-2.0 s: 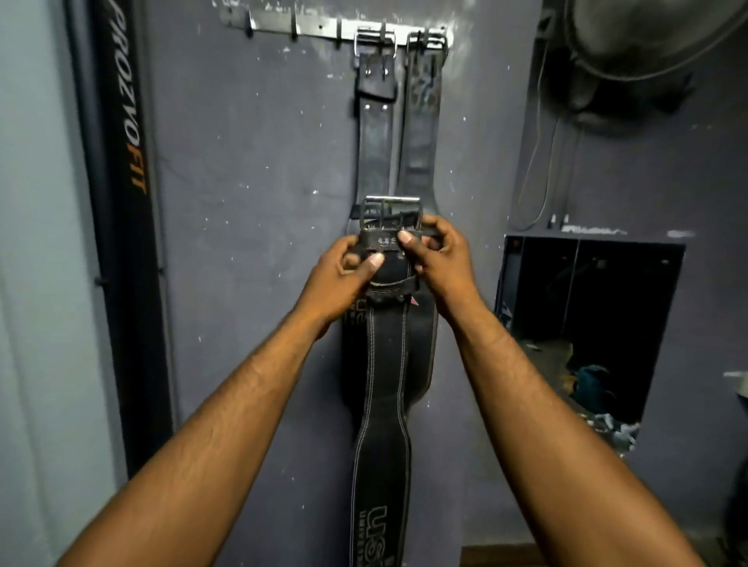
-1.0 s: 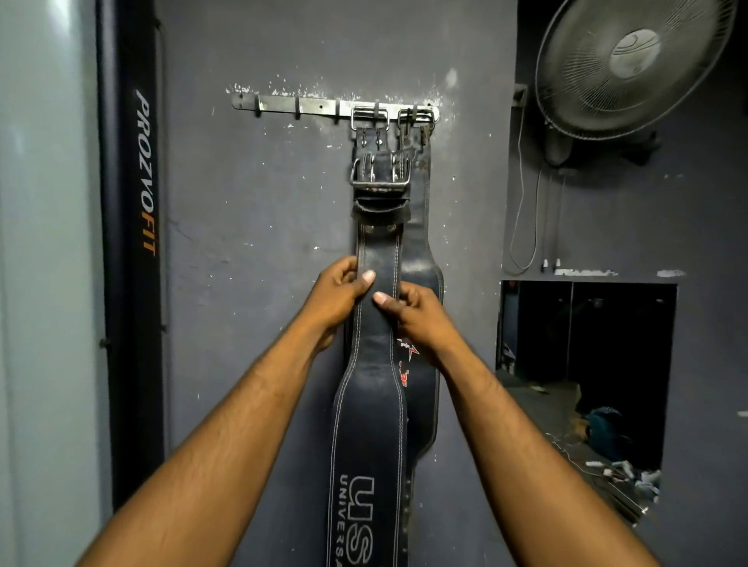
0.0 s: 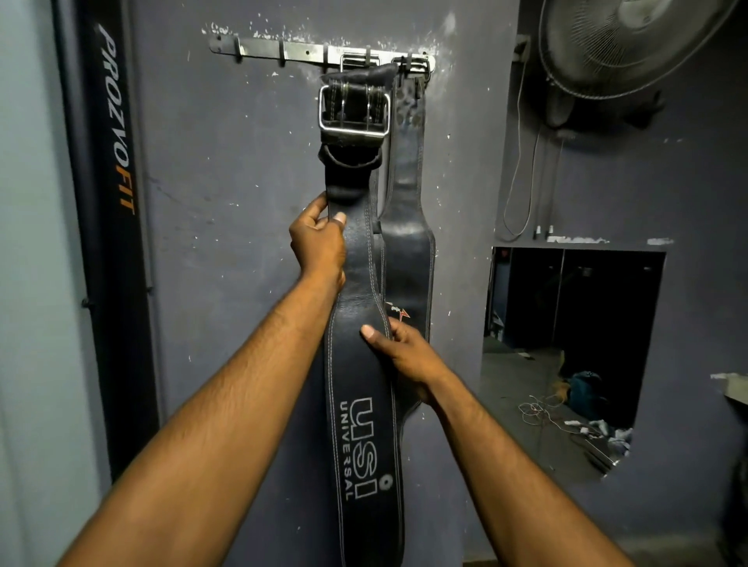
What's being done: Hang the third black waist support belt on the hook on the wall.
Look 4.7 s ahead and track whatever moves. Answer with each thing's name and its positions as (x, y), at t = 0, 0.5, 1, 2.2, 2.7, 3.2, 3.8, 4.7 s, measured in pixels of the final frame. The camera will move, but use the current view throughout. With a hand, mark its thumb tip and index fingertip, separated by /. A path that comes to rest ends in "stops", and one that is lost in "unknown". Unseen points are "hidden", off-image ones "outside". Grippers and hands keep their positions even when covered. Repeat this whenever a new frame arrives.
black leather USI waist belt: (361, 365) (362, 364) (361, 361) (377, 400) (380, 389) (382, 380) (372, 440) (369, 477)
left hand: (344, 220)/(328, 196) (343, 225)/(326, 203) (344, 224)/(326, 205) (378, 366)/(380, 345) (368, 400)/(372, 374) (354, 393)/(361, 391) (358, 250)/(357, 239) (347, 231)/(348, 211)
right hand: (368, 331)/(361, 325) (369, 374)/(367, 358) (368, 400)/(367, 381) (420, 239)/(415, 243) (447, 230)/(442, 235) (443, 219)/(438, 228) (379, 257)/(393, 243) (380, 278)/(375, 268)

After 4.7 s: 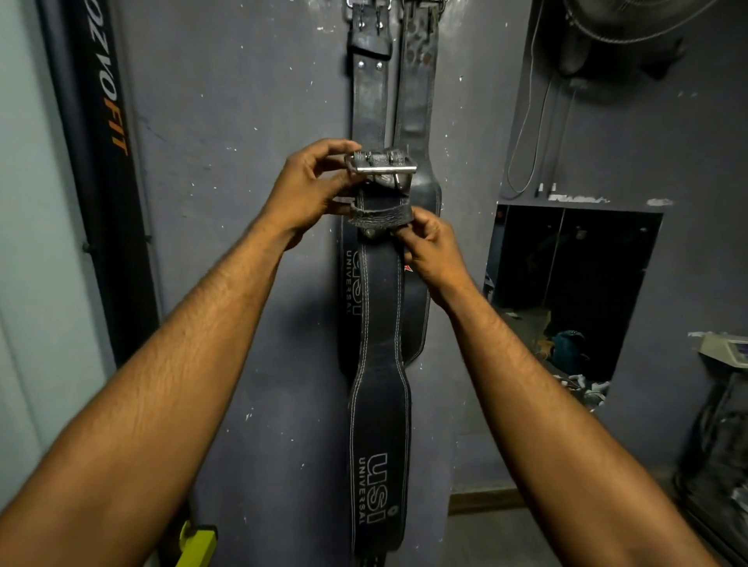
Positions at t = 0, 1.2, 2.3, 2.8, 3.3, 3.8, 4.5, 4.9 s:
black leather USI waist belt: (380, 415) (312, 315) (317, 243) (316, 233) stops
left hand: (360, 176)/(361, 155) (308, 15)/(292, 18) (319, 25)/outside (317, 156)/(321, 156) (319, 180)/(321, 176) (311, 266)/(314, 263) (314, 331)/(314, 325) (307, 354)/(302, 362)
right hand: (392, 227)/(386, 217) (347, 58)/(370, 22) (344, 17)/(346, 12) (321, 154)/(331, 148) (327, 181)/(339, 186) (320, 265)/(327, 264) (324, 327)/(331, 328) (323, 356)/(335, 355)

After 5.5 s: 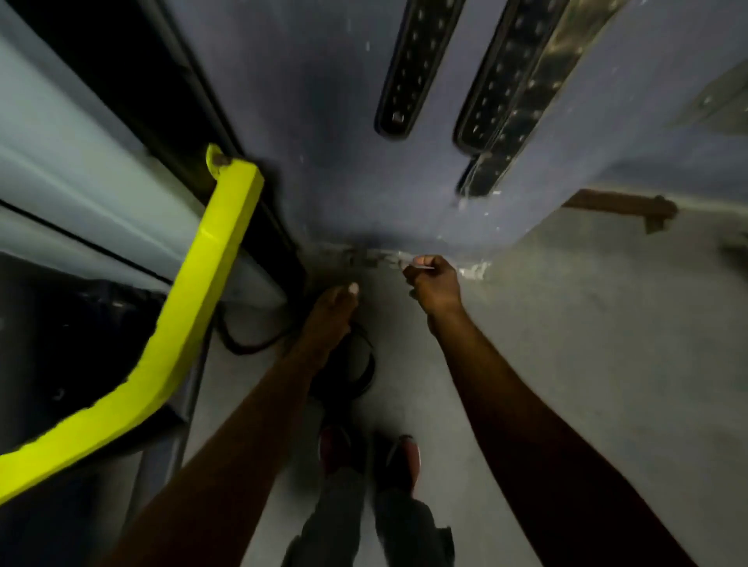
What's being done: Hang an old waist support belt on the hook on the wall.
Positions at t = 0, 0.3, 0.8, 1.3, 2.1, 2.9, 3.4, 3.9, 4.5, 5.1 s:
worn olive-green waist belt: (351, 362) (351, 362) (343, 382) (339, 373) (347, 371) (452, 431) hidden hidden hidden hidden
left hand: (353, 294)/(357, 299) (343, 350)/(348, 354) (313, 373)/(292, 364) (331, 369)/(332, 364) (331, 373)/(320, 369) (406, 284)/(404, 272) unknown
right hand: (397, 268)/(410, 269) (379, 345)/(385, 338) (363, 378)/(371, 355) (340, 393)/(348, 372) (348, 390)/(347, 379) (423, 284)/(418, 271) unknown

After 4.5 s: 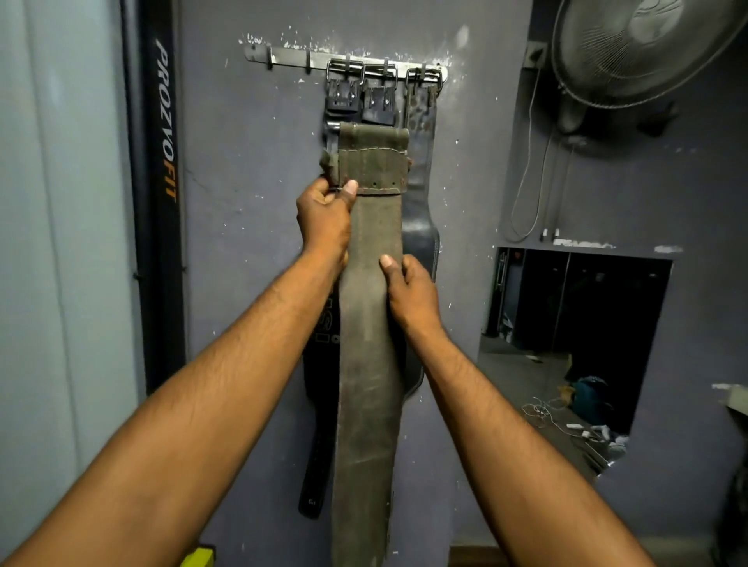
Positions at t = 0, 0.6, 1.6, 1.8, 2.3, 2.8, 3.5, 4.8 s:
worn olive-green waist belt: (367, 374) (368, 377) (357, 355) (356, 352) (354, 373) (354, 372) (361, 379) (379, 399)
left hand: (353, 187)/(355, 186) (347, 188)/(348, 184) (339, 156)/(342, 151) (335, 155)/(338, 151) (358, 198)/(360, 193) (360, 277)/(362, 268) (363, 335)/(362, 330) (365, 220)/(361, 213)
right hand: (384, 256)/(387, 279) (371, 326)/(373, 326) (359, 379)/(359, 364) (357, 390)/(360, 374) (388, 237)/(381, 244) (396, 192)/(394, 192) (415, 189)/(413, 187) (396, 239)/(421, 204)

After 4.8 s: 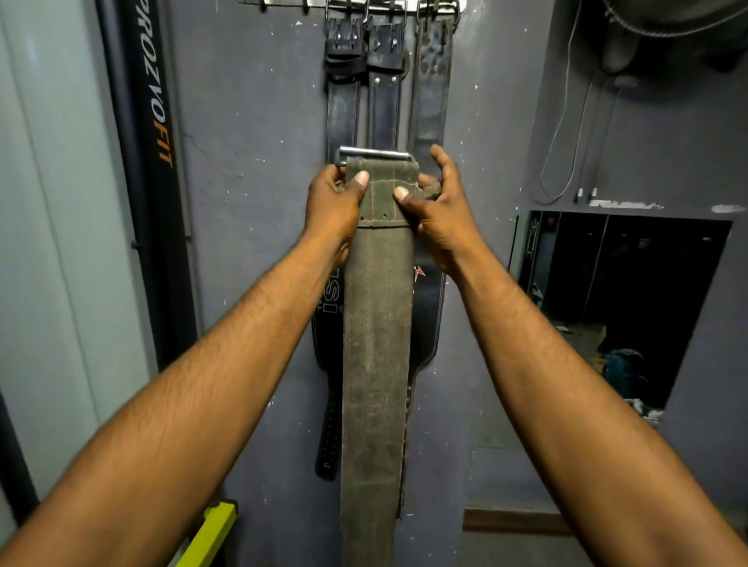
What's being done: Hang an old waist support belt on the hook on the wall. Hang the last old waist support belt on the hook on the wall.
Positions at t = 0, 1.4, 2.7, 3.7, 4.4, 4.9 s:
worn olive-green waist belt: (376, 374) (306, 225) (302, 221) (112, 218) stops
left hand: (360, 178)/(357, 171) (283, 44)/(271, 15) (293, 129)/(274, 112) (281, 503)/(286, 495) outside outside
right hand: (395, 199)/(425, 158) (311, 54)/(326, 19) (312, 137)/(320, 117) (317, 483)/(324, 470) outside outside

